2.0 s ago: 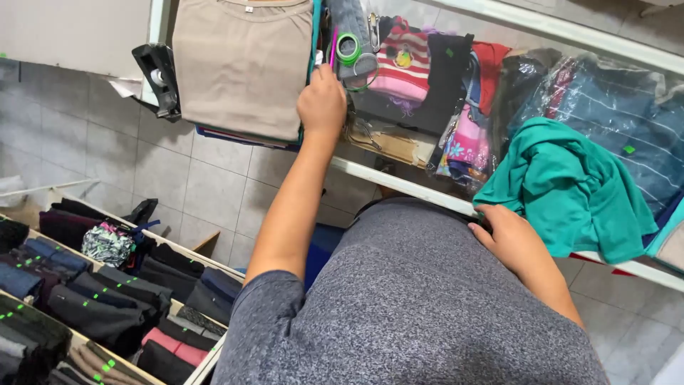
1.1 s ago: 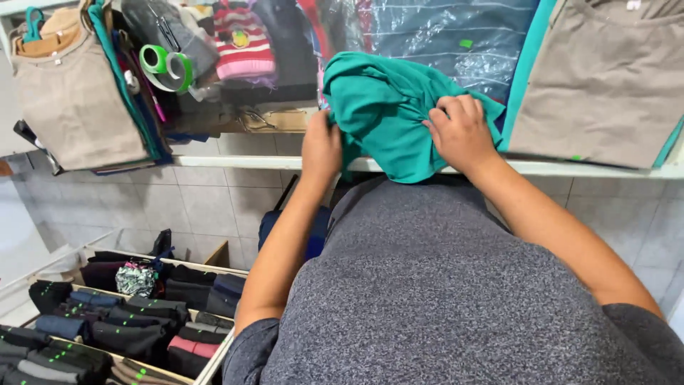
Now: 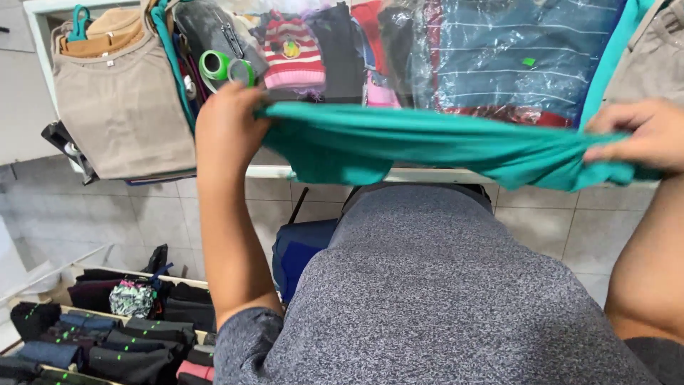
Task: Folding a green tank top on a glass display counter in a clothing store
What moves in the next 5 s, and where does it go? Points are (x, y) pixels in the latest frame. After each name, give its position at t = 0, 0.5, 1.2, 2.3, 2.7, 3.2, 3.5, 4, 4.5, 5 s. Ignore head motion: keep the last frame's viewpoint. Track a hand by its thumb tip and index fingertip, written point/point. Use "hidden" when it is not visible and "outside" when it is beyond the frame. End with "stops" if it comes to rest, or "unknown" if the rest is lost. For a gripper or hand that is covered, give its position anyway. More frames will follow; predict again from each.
green tank top: (438, 141) (407, 101) (428, 82) (465, 99) (435, 101) (423, 73) (421, 56) (421, 74) (418, 88) (459, 91)
left hand: (266, 122)/(269, 104) (367, 155)/(351, 112) (359, 52)/(346, 23) (362, 157)/(358, 147) (349, 53)/(343, 39) outside (383, 82)/(372, 43) (368, 97)/(344, 55) (345, 152)/(323, 118) (375, 170)/(357, 141)
right hand: (587, 158)/(601, 149) (462, 143)/(478, 132) (593, 67)/(595, 68) (526, 173)/(549, 166) (569, 82)/(595, 59) outside (485, 63)/(513, 24) (513, 144)/(543, 137) (512, 184)/(520, 158) (548, 166)/(563, 149)

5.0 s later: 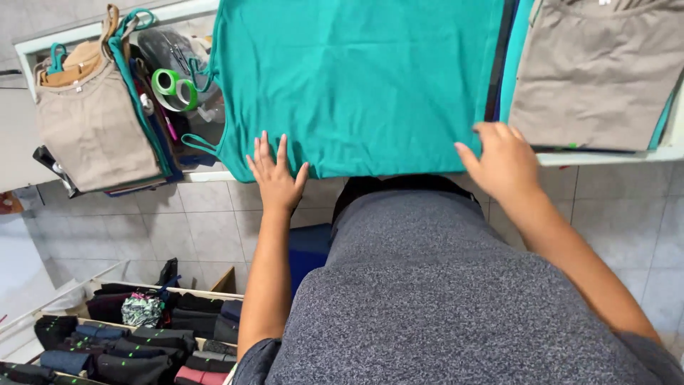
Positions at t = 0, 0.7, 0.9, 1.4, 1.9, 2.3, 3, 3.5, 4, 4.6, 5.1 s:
green tank top: (355, 80) (329, 66) (316, 59) (333, 63) (333, 69) (349, 68) (339, 62) (343, 76) (342, 93) (319, 109) (340, 112)
left hand: (307, 163)/(284, 137) (280, 85)/(250, 55) (268, 71)/(246, 37) outside (293, 111)/(268, 75) (278, 115)/(251, 93) (254, 19)/outside (261, 98)/(245, 77) (270, 145)/(242, 123) (259, 156)/(232, 132) (258, 174)/(260, 166)
right hand: (459, 145)/(475, 128) (385, 19)/outside (370, 33)/outside (403, 113)/(429, 83) (384, 50)/(399, 9) (401, 17)/outside (394, 2)/outside (394, 44)/(417, 2) (392, 135)/(396, 98) (415, 147)/(427, 119) (451, 164)/(454, 151)

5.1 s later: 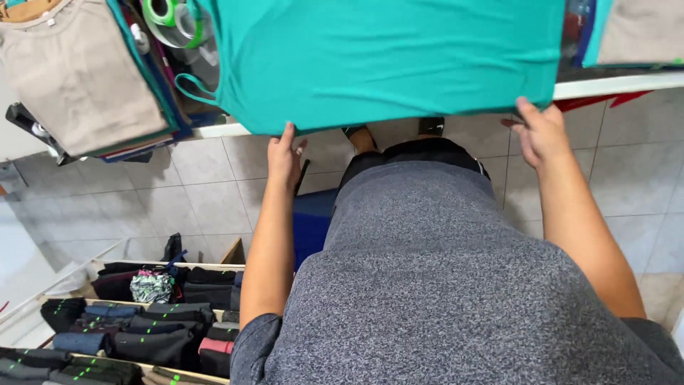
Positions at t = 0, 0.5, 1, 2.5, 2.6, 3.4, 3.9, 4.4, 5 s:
green tank top: (387, 41) (408, 57) (406, 63) (384, 17) (383, 15) (398, 47) (398, 36) (395, 52) (398, 51)
left hand: (288, 124)/(285, 116) (275, 147)/(269, 138) (281, 153)/(275, 145) (238, 71)/(244, 75) (238, 79)/(244, 83) (255, 135)/(260, 135) (241, 126)/(245, 124) (257, 146)/(260, 145) (256, 139)/(259, 141)
right hand: (520, 100)/(523, 85) (566, 112)/(555, 125) (546, 130)/(558, 136) (576, 2)/(581, 4) (583, 4)/(590, 4) (554, 105)/(563, 99) (590, 89)/(595, 80) (564, 120)/(572, 102) (561, 106)/(568, 111)

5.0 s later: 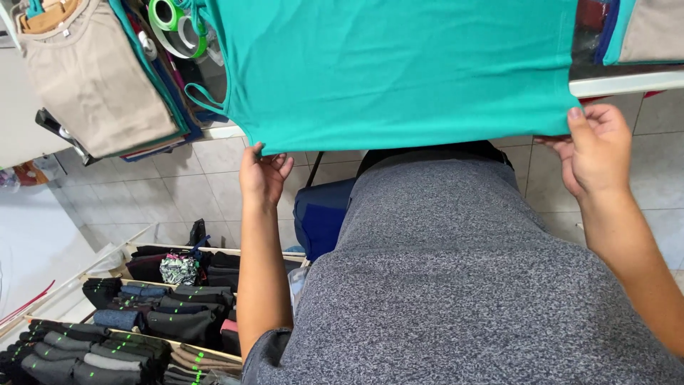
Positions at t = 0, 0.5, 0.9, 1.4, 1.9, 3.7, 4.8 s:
green tank top: (398, 56) (398, 36) (396, 30) (388, 28) (367, 16) outside (373, 39)
left hand: (259, 147)/(263, 147) (244, 100)/(253, 106) (238, 86)/(259, 81) (294, 90)/(285, 73) (299, 51)/(267, 17) outside (278, 55)/(256, 32)
right hand: (574, 110)/(582, 115) (594, 43)/(602, 39) (587, 20)/(590, 7) (478, 56)/(498, 21) (423, 26)/outside outside (516, 10)/outside

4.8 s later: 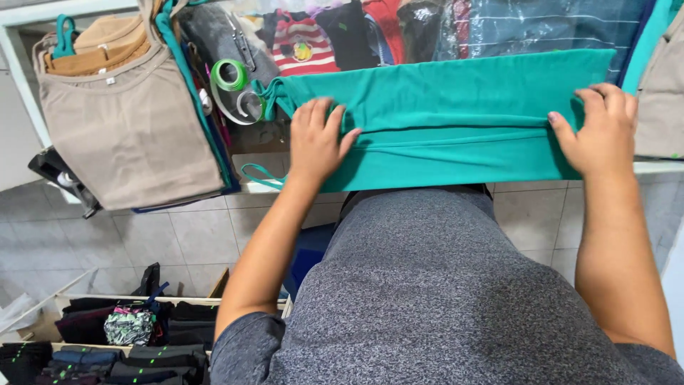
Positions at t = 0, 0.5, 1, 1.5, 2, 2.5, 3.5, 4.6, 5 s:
green tank top: (444, 123) (441, 125) (464, 120) (475, 114) (478, 118) (468, 125) (418, 146) (429, 143) (426, 141)
left hand: (360, 129)/(341, 107) (368, 122)/(338, 86) (384, 133)/(376, 100) (586, 176)/(612, 160) (587, 178)/(581, 171) (564, 164)/(563, 149) (505, 174)/(505, 152) (513, 199)/(508, 176) (478, 179)/(474, 178)
right hand: (554, 114)/(579, 91) (533, 113)/(561, 78) (573, 104)/(596, 72) (591, 96)/(610, 61) (630, 114)/(604, 98) (602, 111)/(602, 107) (533, 91)/(527, 108) (541, 95)/(533, 84) (509, 74)/(505, 71)

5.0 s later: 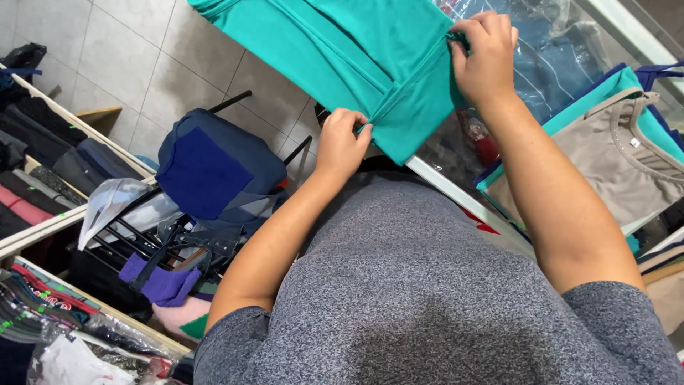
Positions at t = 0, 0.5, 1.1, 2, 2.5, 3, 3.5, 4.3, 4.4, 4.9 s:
green tank top: (347, 48) (352, 52) (341, 46) outside outside outside outside (446, 123) (475, 148) (591, 193)
left hand: (368, 126)/(366, 125) (393, 165)/(406, 136) (375, 143)/(389, 133) (219, 38)/(229, 27) (186, 11)/(192, 10) (217, 22)/(211, 20) (231, 20)/outside (378, 90)/(381, 58) (406, 103)/(422, 66) (603, 149)/(605, 106)
right hand: (454, 42)/(452, 32) (434, 97)/(430, 80) (454, 101)/(438, 78) outside outside (216, 35)/outside (281, 45)/outside (495, 192)/(481, 153) (531, 203)/(529, 175) (657, 208)/(664, 202)

